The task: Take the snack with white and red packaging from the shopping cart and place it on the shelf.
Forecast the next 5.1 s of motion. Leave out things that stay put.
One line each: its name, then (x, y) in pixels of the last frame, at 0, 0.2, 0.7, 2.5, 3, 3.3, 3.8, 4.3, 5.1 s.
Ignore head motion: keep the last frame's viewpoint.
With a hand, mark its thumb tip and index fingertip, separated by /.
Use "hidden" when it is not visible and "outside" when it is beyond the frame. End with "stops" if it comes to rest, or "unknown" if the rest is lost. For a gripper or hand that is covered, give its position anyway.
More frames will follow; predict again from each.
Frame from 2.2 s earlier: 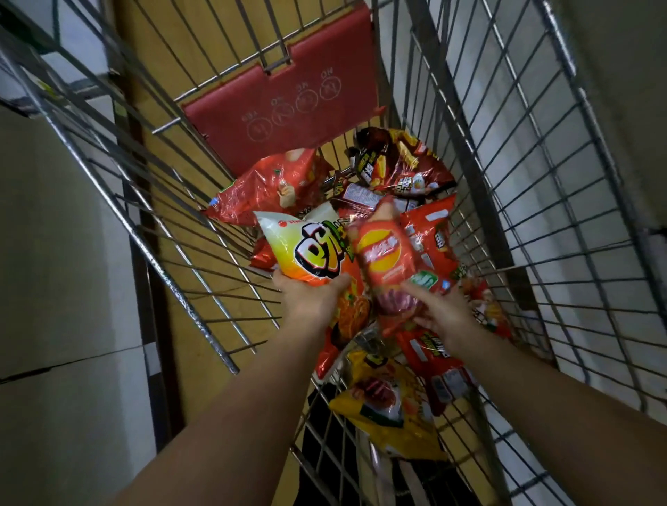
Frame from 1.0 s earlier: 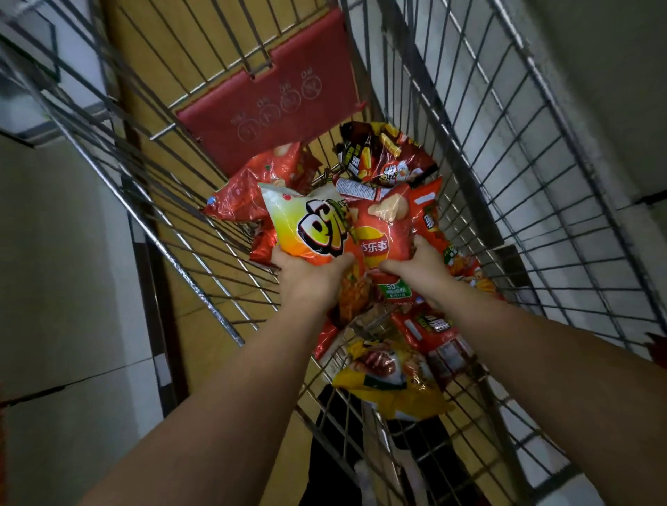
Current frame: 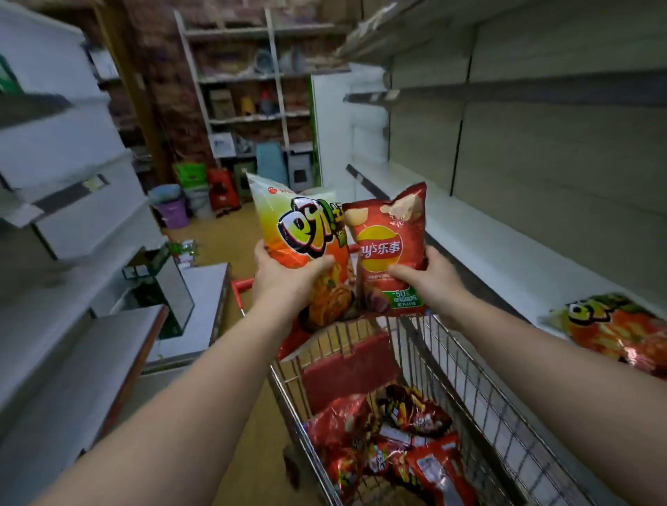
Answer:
white and orange snack bag: (306, 256) (275, 201) outside hidden hidden hidden hidden hidden hidden
red Lay's chip bag: (386, 254) (389, 197) outside hidden hidden hidden hidden hidden hidden
left hand: (330, 249)/(265, 233) (305, 189)/(239, 168) outside unknown
right hand: (384, 265)/(399, 247) (382, 213)/(406, 196) outside unknown

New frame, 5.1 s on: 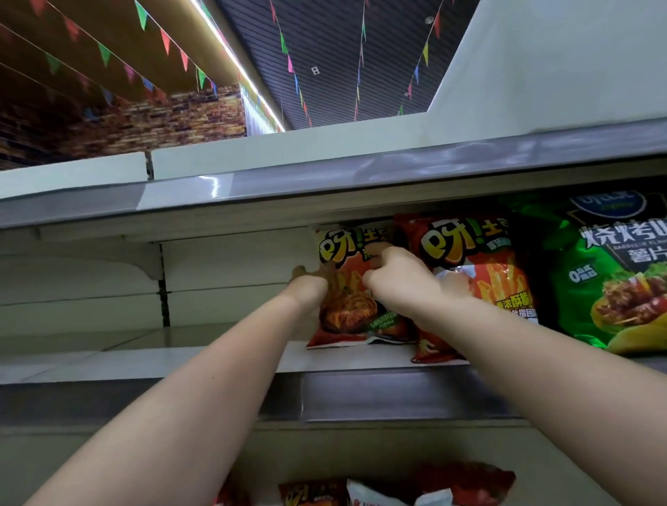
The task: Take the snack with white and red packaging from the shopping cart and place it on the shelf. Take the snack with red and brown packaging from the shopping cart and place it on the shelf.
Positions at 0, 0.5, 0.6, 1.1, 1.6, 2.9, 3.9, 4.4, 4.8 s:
left hand: (326, 261)/(303, 266) (126, 300)/(137, 288) (49, 339)/(64, 323) unknown
right hand: (367, 269)/(365, 247) (186, 319)/(167, 299) (124, 355)/(100, 335) outside unknown

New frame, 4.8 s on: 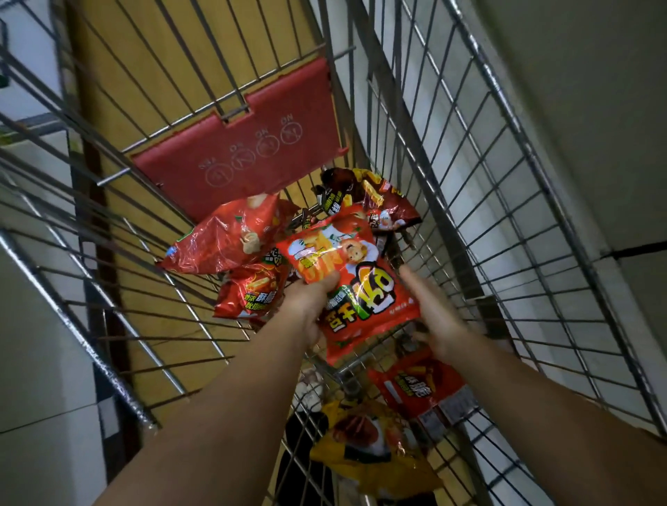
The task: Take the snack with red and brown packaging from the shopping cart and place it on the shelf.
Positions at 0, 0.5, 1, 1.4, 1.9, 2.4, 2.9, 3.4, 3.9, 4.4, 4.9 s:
red tomato fries snack bag: (346, 282) (368, 280) (357, 298) (346, 290) (316, 283) (313, 275) (310, 284) (297, 296) (313, 275) (322, 275) (306, 264)
dark brown fries snack bag: (370, 198) (370, 198) (370, 198) (370, 198) (370, 198) (348, 204) (347, 219) (379, 292) (383, 297) (393, 295) (383, 288)
left hand: (343, 274)/(332, 281) (342, 282)/(310, 291) (368, 312)/(355, 270) (349, 291)/(339, 282) (328, 274)/(312, 277) (323, 262)/(305, 272) (317, 276)/(302, 282) (307, 281)/(286, 299) (329, 282)/(296, 273) (337, 285)/(302, 273) (323, 272)/(289, 265)
right hand: (396, 266)/(395, 276) (379, 286)/(384, 286) (375, 298)/(369, 261) (366, 265)/(362, 269) (374, 225)/(383, 218) (355, 229)/(378, 183) (366, 235)/(373, 204) (426, 321)/(405, 289) (417, 302)/(395, 284) (400, 271)/(427, 266) (373, 285)/(390, 279)

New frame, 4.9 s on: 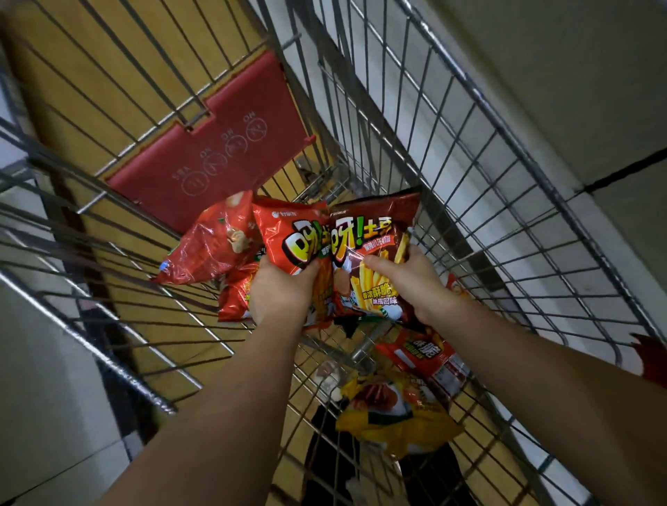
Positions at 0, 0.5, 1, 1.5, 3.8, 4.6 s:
red tomato fries snack bag: (296, 252) (219, 124) hidden hidden hidden hidden
dark brown fries snack bag: (373, 259) (374, 137) hidden hidden hidden hidden
left hand: (313, 256)/(279, 257) (250, 124)/(198, 127) unknown
right hand: (363, 258)/(378, 249) (347, 125)/(388, 116) unknown

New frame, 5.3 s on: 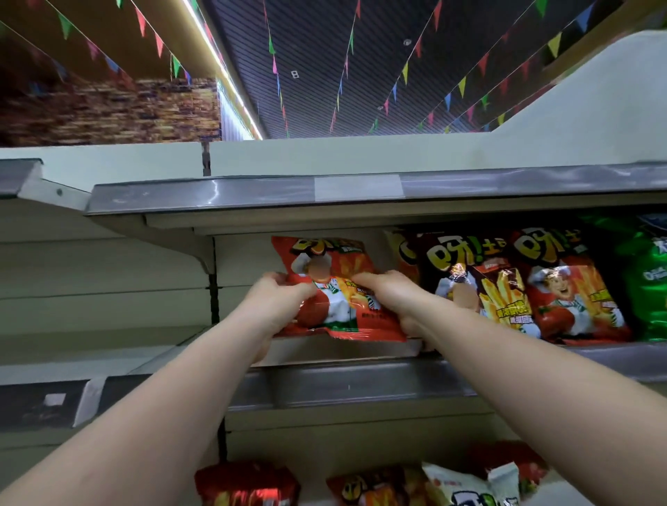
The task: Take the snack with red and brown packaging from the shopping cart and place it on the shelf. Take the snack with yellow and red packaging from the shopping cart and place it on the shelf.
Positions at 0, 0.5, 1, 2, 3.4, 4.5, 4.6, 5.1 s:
red tomato fries snack bag: (333, 290) (356, 286) (365, 282) (366, 281) hidden hidden hidden hidden
left hand: (316, 284)/(301, 282) (340, 302)/(329, 285) (354, 309)/(331, 280) (337, 290)/(332, 272) unknown
right hand: (342, 275)/(350, 289) (367, 272)/(378, 270) (379, 272)/(392, 264) (364, 276)/(368, 278) outside unknown

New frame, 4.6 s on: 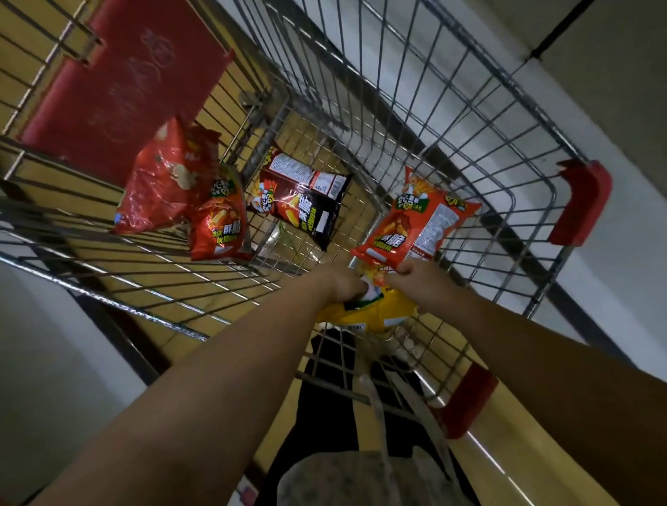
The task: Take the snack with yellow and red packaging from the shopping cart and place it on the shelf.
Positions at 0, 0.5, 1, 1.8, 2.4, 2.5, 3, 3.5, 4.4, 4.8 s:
yellow snack bag: (370, 305) (361, 286) (357, 211) (361, 217) (334, 217) (331, 213) (318, 216) (296, 226) (306, 224) (302, 210)
second red fries snack bag: (419, 222) (419, 222) (419, 222) (419, 222) (420, 230) (417, 230) (412, 224) (373, 225) (366, 237) (378, 228)
left hand: (368, 280)/(356, 282) (357, 253)/(347, 265) (373, 215)/(356, 220) (374, 240)/(357, 221) (351, 204)/(326, 206) (353, 201)/(324, 195) (339, 201)/(305, 189) (316, 209)/(277, 199) (325, 214)/(292, 202) (319, 190)/(276, 175)
right hand: (374, 274)/(386, 280) (367, 262)/(379, 271) (394, 247)/(398, 208) (378, 208)/(375, 200) (415, 228)/(434, 231) (404, 226)/(425, 231) (394, 213)/(438, 207) (344, 251)/(342, 221) (344, 233)/(361, 227) (349, 227)/(372, 207)

